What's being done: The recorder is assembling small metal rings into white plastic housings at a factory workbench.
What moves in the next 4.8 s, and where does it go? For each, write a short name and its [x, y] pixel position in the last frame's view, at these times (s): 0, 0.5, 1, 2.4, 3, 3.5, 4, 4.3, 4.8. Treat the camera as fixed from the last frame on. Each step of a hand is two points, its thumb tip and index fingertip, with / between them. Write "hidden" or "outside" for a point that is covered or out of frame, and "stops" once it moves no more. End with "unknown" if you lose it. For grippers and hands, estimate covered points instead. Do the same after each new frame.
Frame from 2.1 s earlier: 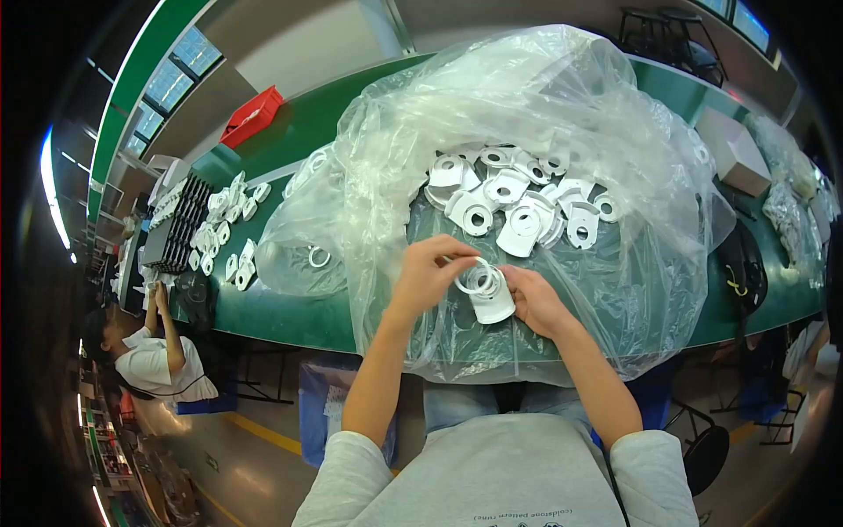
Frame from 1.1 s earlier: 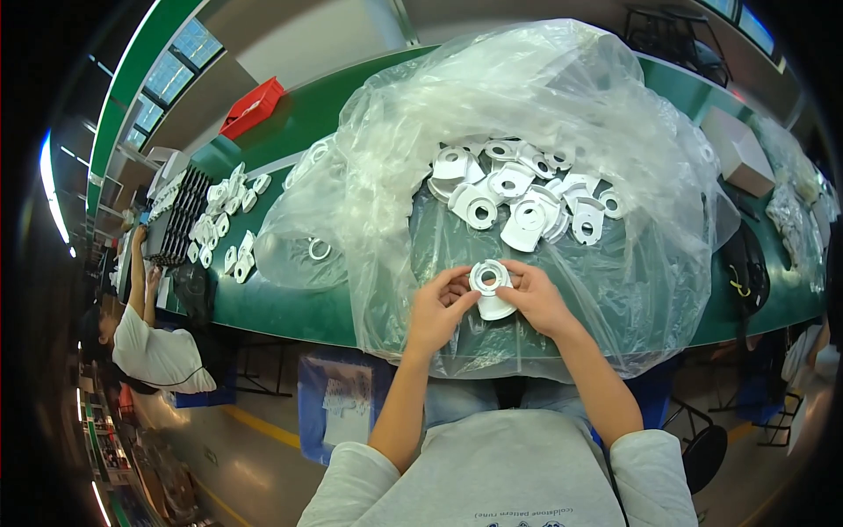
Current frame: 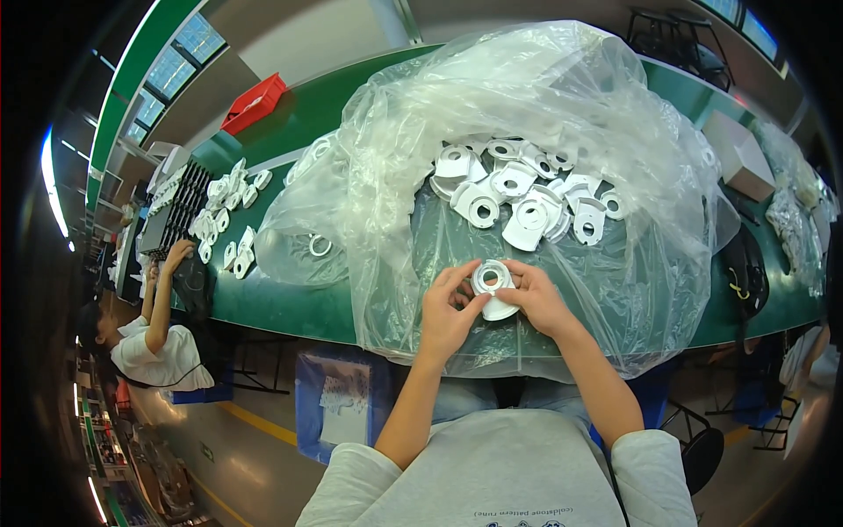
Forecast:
white plastic housing: [495, 292] [496, 292] [494, 291] [496, 294] [500, 292] [499, 294] [495, 306] [497, 310] [506, 321]
white plastic ring: [491, 278] [491, 276] [487, 275] [492, 280] [497, 278] [495, 280] [491, 289] [494, 293] [499, 311]
left hand: [487, 297]/[480, 262] [478, 282]/[476, 267] [469, 265]/[467, 258] [476, 281]/[477, 266] [481, 282]/[481, 274] [480, 281]/[482, 276] [486, 282]/[489, 272] [488, 274]/[490, 273] [486, 300]/[490, 289]
right hand: [497, 292]/[486, 268] [497, 286]/[485, 268] [498, 287]/[485, 268] [495, 298]/[489, 269] [500, 284]/[492, 274] [511, 271]/[493, 277] [497, 282]/[488, 291] [502, 279]/[496, 293] [511, 273]/[499, 306]

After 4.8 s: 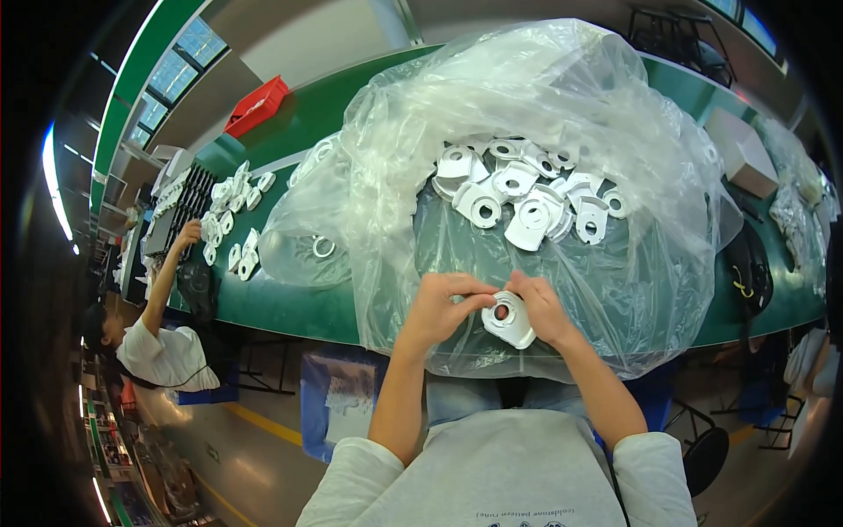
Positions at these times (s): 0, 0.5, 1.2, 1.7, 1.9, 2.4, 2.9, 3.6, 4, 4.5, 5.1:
white plastic housing: [508, 320] [509, 317] [500, 330] [516, 336] [514, 338] [525, 334] [527, 349] [498, 303] [500, 305] [498, 312] [496, 318]
white plastic ring: [502, 311] [504, 309] [507, 322] [511, 332] [511, 334] [515, 328] [516, 346] [491, 290] [493, 293] [496, 301] [493, 309]
left hand: [489, 299]/[492, 289] [490, 301]/[491, 291] [489, 343]/[483, 331] [491, 333]/[494, 316] [495, 338]/[490, 320] [497, 346]/[490, 323] [495, 349]/[492, 339] [482, 305]/[477, 275] [482, 306]/[478, 284] [488, 309]/[490, 290] [488, 315]/[486, 301]
right hand: [513, 273]/[501, 305] [513, 288]/[514, 296] [505, 353]/[498, 335] [523, 314]/[510, 320] [518, 313]/[510, 318] [510, 336]/[510, 325] [512, 351]/[515, 343] [510, 307]/[501, 286] [507, 308]/[502, 290] [506, 305]/[497, 300] [503, 317]/[495, 306]

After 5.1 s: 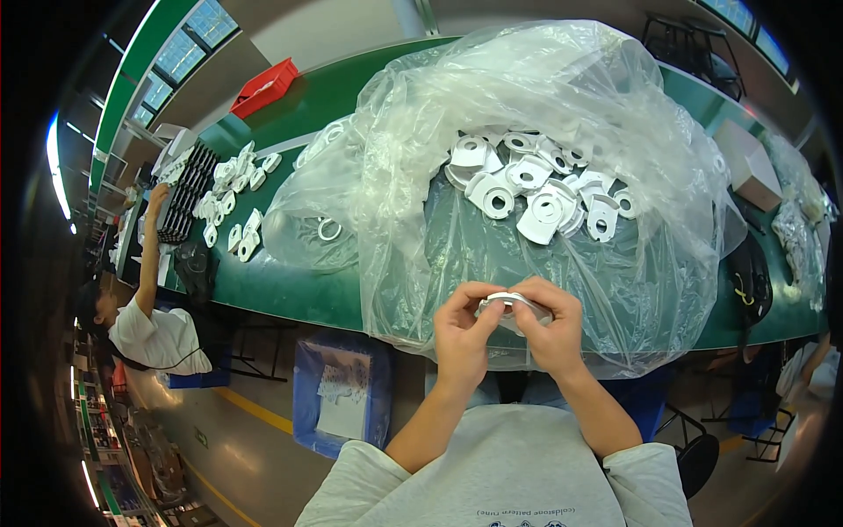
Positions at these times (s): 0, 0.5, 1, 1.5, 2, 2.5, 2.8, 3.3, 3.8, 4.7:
white plastic housing: [508, 308] [513, 310] [508, 300] [280, 276] [266, 224] hidden hidden hidden hidden hidden
white plastic ring: [506, 299] [506, 296] [500, 289] [270, 270] hidden hidden hidden hidden hidden hidden
white plastic housing: [491, 198] [491, 198] [491, 198] [491, 198] [491, 198] [491, 198] [491, 200] [470, 201] [489, 200] [514, 222]
small metal ring: hidden hidden hidden hidden hidden hidden [713, 213] [702, 207] [658, 204] [517, 207]
left hand: [500, 304]/[499, 291] [500, 303]/[499, 283] [489, 304]/[489, 276] [262, 282]/[255, 274] [266, 223]/[260, 212] [486, 217]/[490, 181] [484, 217]/[477, 178] [468, 219]/[451, 183] [465, 185]/[497, 182] [509, 215]/[505, 195]
right hand: [515, 308]/[508, 296] [521, 294]/[508, 287] [512, 306]/[502, 278] [571, 305]/[565, 290] [571, 302]/[564, 301] [604, 300]/[595, 297] [711, 241]/[709, 228] [704, 220]/[705, 214] [661, 198]/[666, 188] [527, 226]/[520, 207]

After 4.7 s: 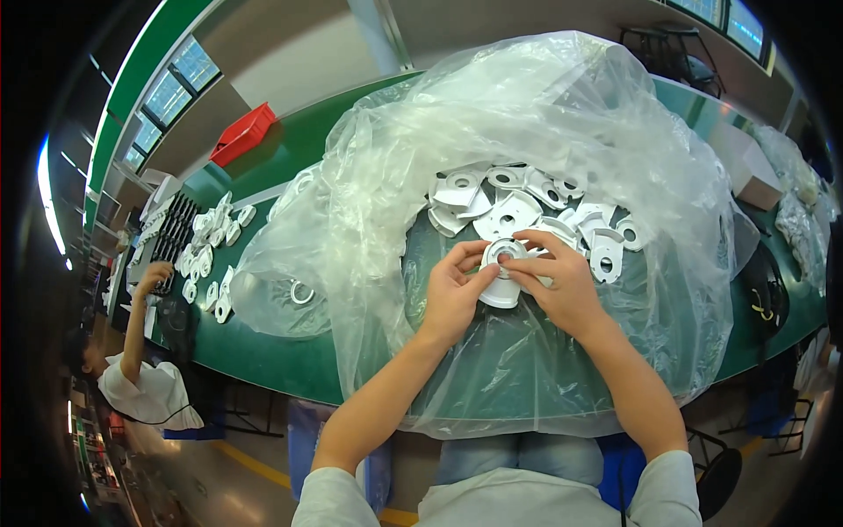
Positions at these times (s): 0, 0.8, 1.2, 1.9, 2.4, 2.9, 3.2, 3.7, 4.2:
white plastic housing: [502, 277] [514, 267] [514, 275] [517, 271] stops
small metal ring: [504, 257] [521, 246] [513, 254] stops
white plastic ring: [302, 291] [302, 291] [293, 286] [476, 233] [510, 253] stops
left hand: [497, 266]/[491, 243] [303, 294]/[299, 290] [279, 285]/[282, 280] [465, 233]/[468, 223] [488, 253]/[488, 238] [491, 252]/[494, 237] [495, 254]/[498, 236] [498, 258]/[502, 237] [494, 256]/[495, 245]
right hand: [518, 277]/[508, 256] [534, 254]/[526, 236] [526, 264]/[518, 241] [524, 254]/[511, 241] [534, 246]/[513, 240] [519, 271]/[512, 236] [521, 271]/[513, 234] [520, 276]/[516, 237] [530, 252]/[511, 251]

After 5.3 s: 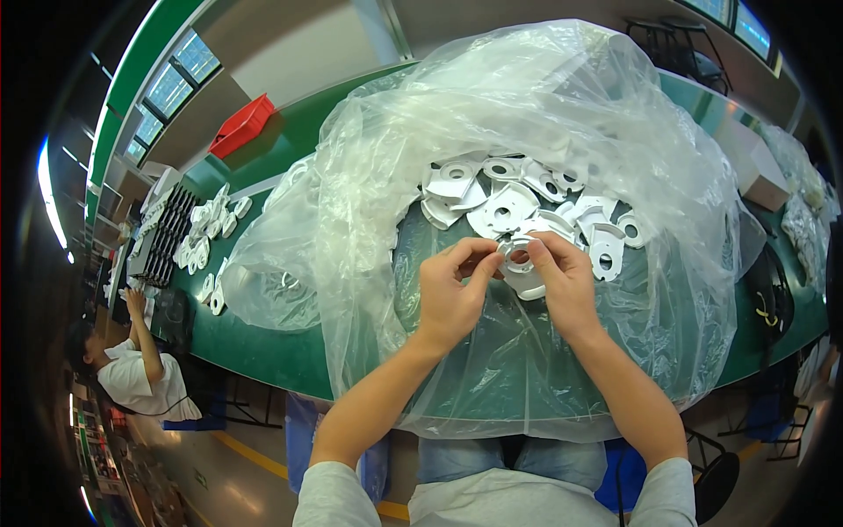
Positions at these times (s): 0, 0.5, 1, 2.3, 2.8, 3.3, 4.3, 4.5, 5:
white plastic housing: [526, 270] [514, 292] [511, 266] hidden hidden [209, 325] stops
small metal ring: [520, 257] [511, 254] [502, 251] hidden hidden hidden hidden hidden hidden
white plastic ring: [519, 253] [510, 251] [501, 249] hidden hidden hidden hidden hidden hidden
white plastic housing: hidden hidden hidden [534, 247] [501, 275] [538, 285] [527, 270] [525, 268] [512, 265]
small metal ring: hidden hidden hidden hidden [705, 226] [643, 204] [536, 247] [526, 243] [510, 246]
left hand: [497, 256]/[498, 246] [499, 267]/[503, 255] [506, 271]/[505, 227] [528, 265]/[519, 220] [506, 260]/[510, 236] [515, 263]/[527, 252] [505, 250]/[513, 237] [503, 250]/[512, 237] [503, 247]/[504, 230]
right hand: [530, 244]/[514, 242] [513, 261]/[503, 269] [536, 238]/[516, 251] [730, 226]/[725, 225] [706, 235]/[708, 228] [643, 221]/[642, 211] [553, 244]/[555, 234] [547, 252]/[549, 240] [527, 265]/[526, 237]

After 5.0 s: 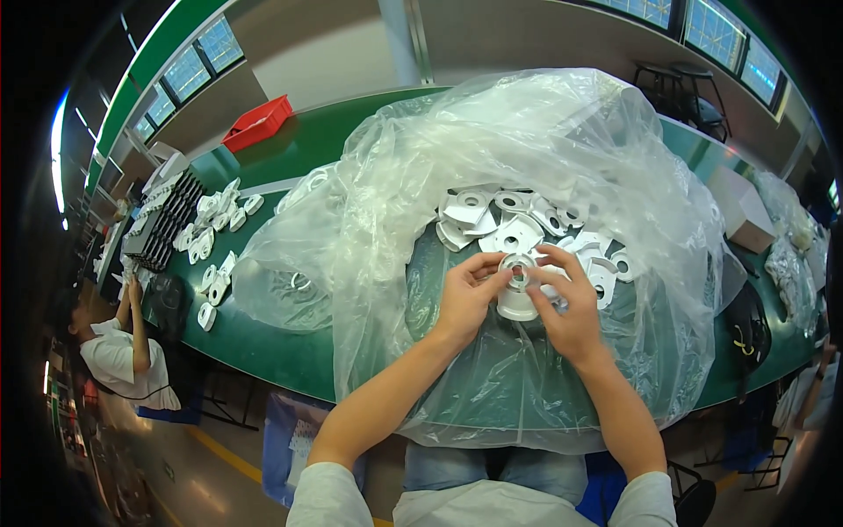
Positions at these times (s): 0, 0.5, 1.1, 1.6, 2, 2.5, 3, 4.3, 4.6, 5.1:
white plastic housing: [518, 289] [532, 293] [525, 296] [524, 292] [525, 292] [524, 293] [528, 293] [530, 302] [526, 313] [528, 302]
white plastic ring: [299, 281] [299, 281] [306, 280] [477, 272] [520, 275] [522, 276] [528, 275] [529, 278] [526, 295] [525, 286]
left hand: [511, 272]/[512, 257] [343, 290]/[342, 283] [294, 281]/[298, 277] [455, 263]/[457, 252] [502, 267]/[500, 258] [505, 272]/[503, 264] [501, 264]/[504, 259] [515, 279]/[518, 267] [516, 291]/[517, 281] [525, 297]/[529, 265]
right hand: [532, 290]/[533, 265] [539, 278]/[523, 273] [528, 285]/[515, 279] [534, 275]/[515, 276] [552, 262]/[512, 271] [523, 291]/[511, 272] [527, 293]/[520, 261] [538, 278]/[522, 287] [530, 286]/[515, 298] [545, 276]/[515, 283]

